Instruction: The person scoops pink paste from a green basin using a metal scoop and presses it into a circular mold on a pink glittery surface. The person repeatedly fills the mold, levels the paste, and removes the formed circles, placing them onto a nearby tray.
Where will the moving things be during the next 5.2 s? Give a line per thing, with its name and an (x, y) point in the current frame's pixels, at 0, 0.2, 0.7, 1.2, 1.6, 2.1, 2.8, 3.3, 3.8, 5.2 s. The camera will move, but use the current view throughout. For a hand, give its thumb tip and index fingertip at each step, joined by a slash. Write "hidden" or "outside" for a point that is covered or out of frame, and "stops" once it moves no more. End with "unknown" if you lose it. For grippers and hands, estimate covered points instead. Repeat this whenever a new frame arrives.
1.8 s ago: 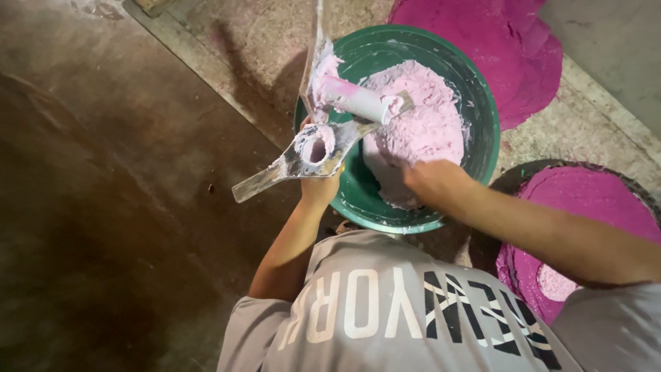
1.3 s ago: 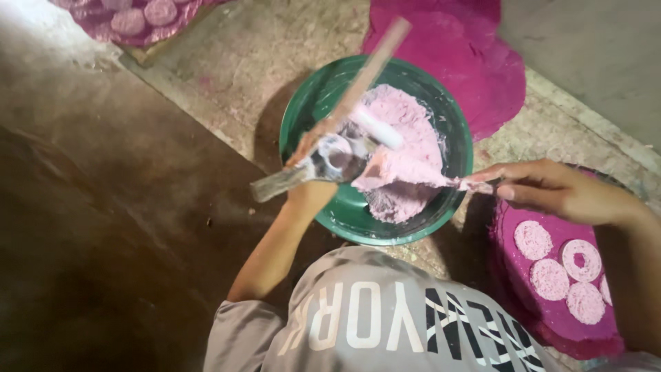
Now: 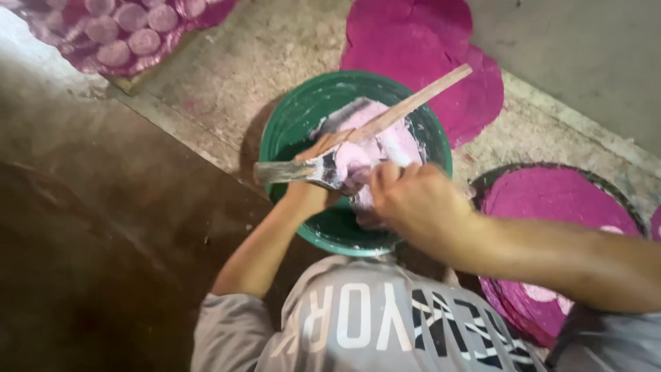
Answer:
wooden-handled dough press with brass barrel: (346, 163) (337, 161) (305, 127) (304, 118) (289, 147) (304, 125) (468, 240) (582, 287) (627, 274) (655, 301)
wooden-handled metal spatula: (366, 176) (368, 171) (339, 189) (350, 171) (424, 112) (385, 136) (377, 135) stops
left hand: (355, 179)/(354, 145) (343, 165)/(336, 134) (315, 129)/(293, 94) (321, 132)/(307, 94) (301, 178)/(307, 153) (308, 148)/(311, 120) (440, 265)/(458, 232) (565, 320)/(592, 273) (614, 179)/(630, 188) (532, 247)/(552, 244)
right hand: (398, 199)/(400, 184) (404, 196)/(395, 180) (376, 208)/(362, 183) (380, 193)/(370, 170) (456, 141)/(446, 117) (413, 158)/(404, 135) (563, 284)/(591, 279) outside/(622, 298) outside/(614, 315) outside/(632, 309)

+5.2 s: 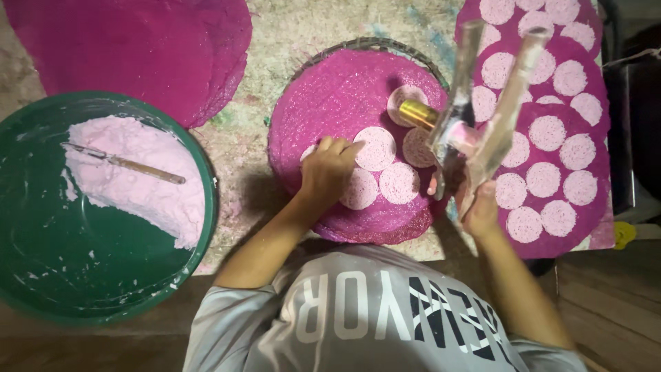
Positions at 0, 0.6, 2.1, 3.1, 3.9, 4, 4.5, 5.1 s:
wooden-handled dough press with brass barrel: (461, 137) (502, 162) (367, 153) (332, 97) (336, 95) (340, 94) (411, 77) (536, 150)
thin white ring mold: (374, 148) (371, 151) hidden (323, 130) (323, 130) (323, 130) (330, 130) (360, 79)
left hand: (350, 157)/(362, 143) (347, 167)/(371, 141) (269, 79)/(325, 47) (241, 46)/(253, 55) (250, 47)/(262, 54) (255, 44)/(264, 52) (336, 159)/(325, 95) (358, 101)/(348, 35)
right hand: (495, 184)/(454, 151) (520, 220)/(479, 178) (427, 144)/(398, 167) (359, 104)/(380, 119) (366, 101)/(385, 129) (367, 99)/(382, 120) (454, 127)/(425, 142) (561, 200)/(527, 157)

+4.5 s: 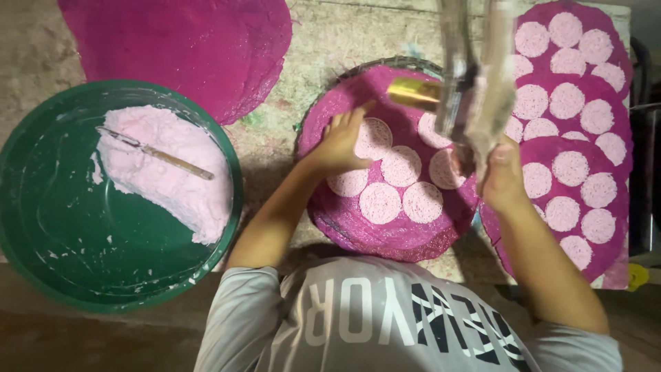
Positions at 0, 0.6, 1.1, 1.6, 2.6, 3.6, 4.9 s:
wooden-handled dough press with brass barrel: (465, 98) (574, 182) (564, 190) (509, 186) (357, 160) (372, 150) (43, 334)
thin white ring mold: (372, 138) (404, 93) (351, 172) stops
round tray stacked with glittery pink sheets: (390, 161) (390, 161) (400, 145) (402, 165) stops
left hand: (370, 167)/(368, 105) (395, 115)/(395, 50) (314, 126)/(314, 112) (353, 196)/(332, 144) (283, 113)/(294, 127) (299, 105)/(308, 116) (58, 368)/(86, 318)
right hand: (504, 150)/(467, 162) (596, 235)/(562, 189) (579, 241)/(539, 200) (533, 235)/(488, 200) (387, 166)/(397, 180) (412, 147)/(424, 165) (65, 249)/outside

